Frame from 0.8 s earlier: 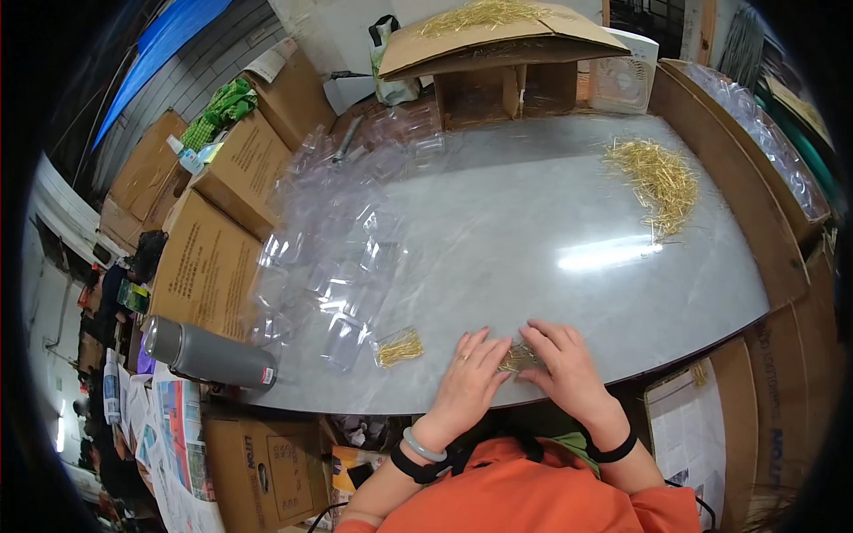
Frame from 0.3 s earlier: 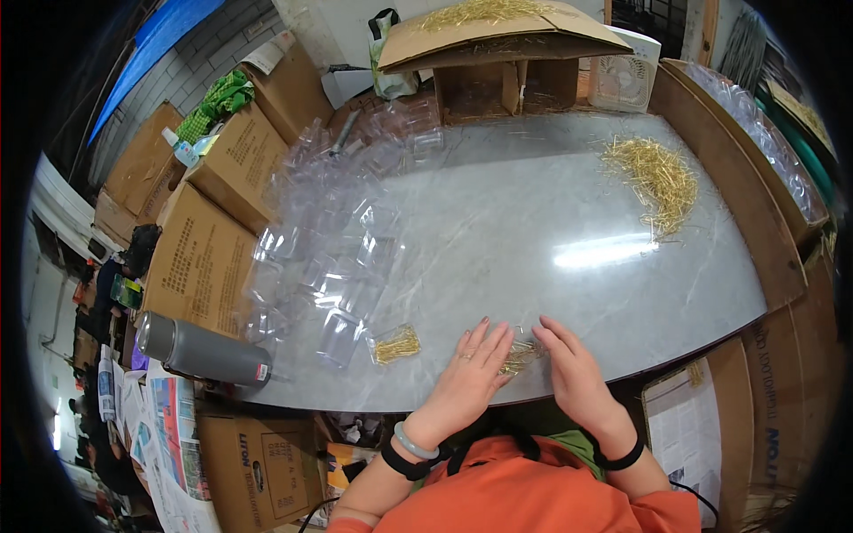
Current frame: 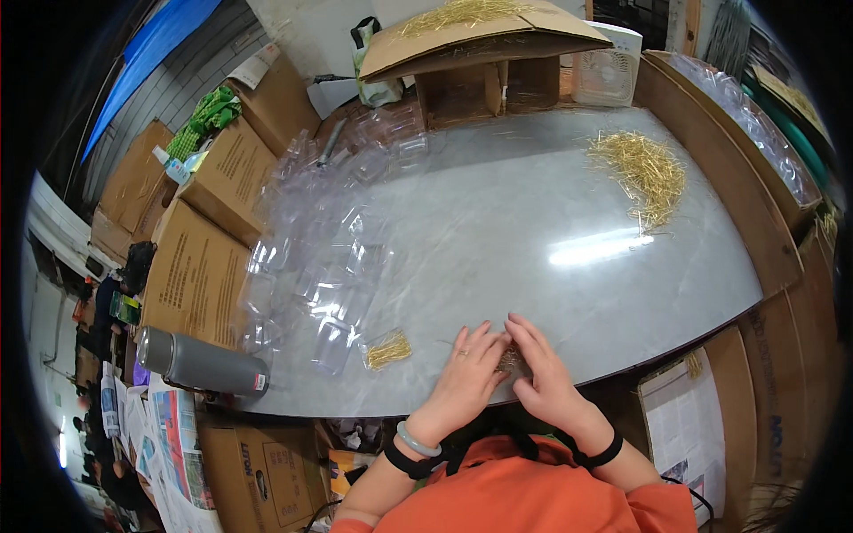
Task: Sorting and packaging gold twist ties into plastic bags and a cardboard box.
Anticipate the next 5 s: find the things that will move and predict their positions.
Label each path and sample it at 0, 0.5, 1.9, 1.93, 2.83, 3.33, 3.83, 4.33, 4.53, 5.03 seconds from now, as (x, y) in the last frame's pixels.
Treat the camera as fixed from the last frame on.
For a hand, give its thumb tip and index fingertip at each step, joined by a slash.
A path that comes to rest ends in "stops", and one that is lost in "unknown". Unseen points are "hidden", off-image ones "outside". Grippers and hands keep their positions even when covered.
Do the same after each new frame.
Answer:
small bunch of gold twist ties: (509, 358) (501, 356) (482, 364) (484, 364) (495, 368) (495, 364) (507, 364) (522, 362) (522, 363) (509, 367)
left hand: (502, 373)/(506, 336) (495, 370)/(494, 331) (468, 378)/(461, 340) (467, 375)/(462, 339) (486, 384)/(477, 332) (478, 386)/(477, 346) (496, 388)/(493, 339) (516, 382)/(516, 338) (517, 380)/(514, 346) (506, 379)/(505, 346)
right hand: (530, 374)/(515, 322) (509, 375)/(503, 333) (501, 379)/(492, 342) (501, 378)/(491, 343) (500, 383)/(489, 345) (504, 383)/(494, 343) (522, 387)/(509, 339) (545, 389)/(551, 354) (542, 385)/(544, 368) (513, 387)/(512, 335)

